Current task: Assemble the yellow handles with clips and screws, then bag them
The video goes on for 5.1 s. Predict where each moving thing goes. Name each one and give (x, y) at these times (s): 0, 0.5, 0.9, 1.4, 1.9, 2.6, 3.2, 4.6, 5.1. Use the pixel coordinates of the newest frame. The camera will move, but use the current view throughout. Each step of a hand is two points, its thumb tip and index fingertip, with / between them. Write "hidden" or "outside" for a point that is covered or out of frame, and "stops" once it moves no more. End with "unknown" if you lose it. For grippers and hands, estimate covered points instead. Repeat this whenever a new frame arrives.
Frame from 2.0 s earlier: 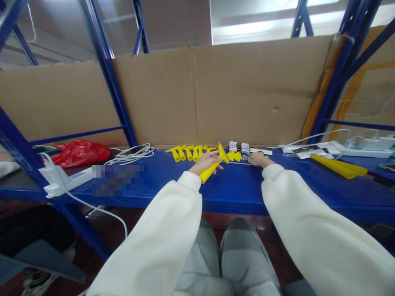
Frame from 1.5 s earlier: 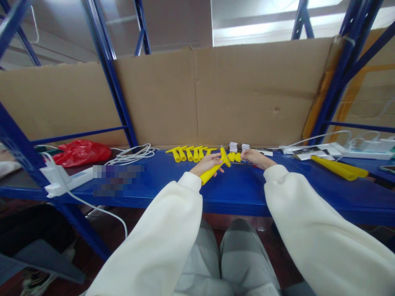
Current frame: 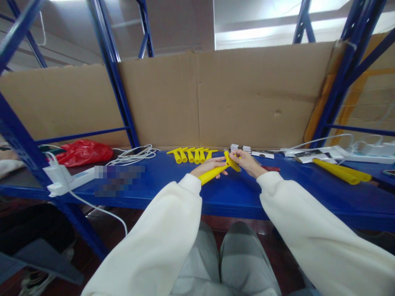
red-handled screwdriver: (266, 168) (266, 168) (266, 168) (266, 168) (256, 166) (256, 159) stops
left hand: (227, 164)/(229, 157) (227, 164)/(229, 157) (227, 165)/(230, 157) (223, 160)/(222, 152) (217, 160)/(215, 153) stops
right hand: (226, 154)/(230, 157) (226, 155)/(230, 155) (225, 156)/(229, 159) (237, 151)/(237, 150) (257, 170)/(258, 169) (257, 162)/(259, 162) (256, 160)/(256, 158) stops

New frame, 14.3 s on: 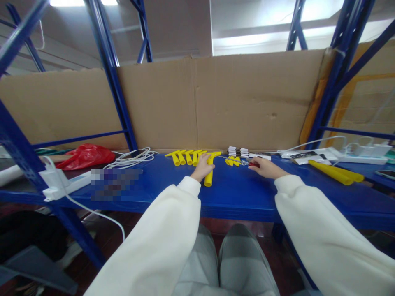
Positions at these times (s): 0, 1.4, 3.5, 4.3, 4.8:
left hand: (214, 165)/(213, 153) (216, 167)/(215, 163) stops
right hand: (249, 166)/(251, 167) (249, 171)/(253, 172) (260, 155)/(264, 157) unknown

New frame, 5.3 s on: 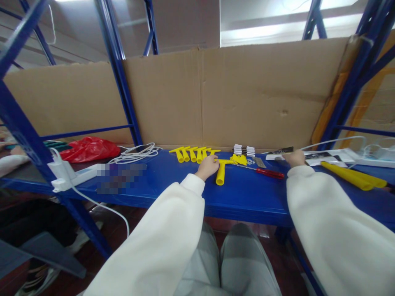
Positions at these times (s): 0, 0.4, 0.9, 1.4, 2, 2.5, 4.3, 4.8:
yellow T-shaped plastic handle: (221, 172) (221, 173) (218, 165) (217, 161) (217, 155) (214, 154) (242, 172) (245, 174)
black and white packaging sleeve: (279, 153) (256, 128) (241, 139) (237, 140) (241, 145) (231, 151) stops
left hand: (216, 160)/(218, 158) (229, 165)/(221, 164) (222, 159)/(222, 160) unknown
right hand: (282, 153)/(286, 152) (256, 135)/(255, 135) (247, 141)/(247, 146) (242, 142)/(245, 147) (250, 136)/(252, 146) (237, 143)/(241, 150) (233, 151)/(238, 152) (238, 151)/(242, 151)

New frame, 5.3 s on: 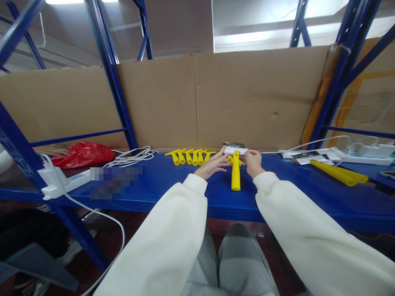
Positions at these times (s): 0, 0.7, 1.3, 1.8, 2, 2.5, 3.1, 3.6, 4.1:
yellow T-shaped plastic handle: (236, 170) (225, 171) (239, 172) (295, 150) (325, 153) (342, 170) (340, 171) (337, 169) (320, 171)
black and white packaging sleeve: (235, 150) (221, 150) (224, 149) (267, 138) (300, 140) (302, 156) (302, 158) (297, 158) (302, 158)
left hand: (229, 154)/(227, 148) (228, 163)/(219, 147) (227, 167)/(224, 147) (225, 167)/(227, 154) (224, 167)/(228, 155) (225, 167)/(228, 157) (225, 167)/(228, 158) (224, 166)/(229, 164) (209, 162)/(211, 156)
right hand: (241, 152)/(247, 150) (225, 156)/(230, 155) (227, 162)/(226, 155) (271, 147)/(267, 143) (303, 148)/(299, 144) (306, 161)/(304, 159) (307, 161)/(302, 161) (296, 155)/(298, 156) (260, 146)/(256, 145)

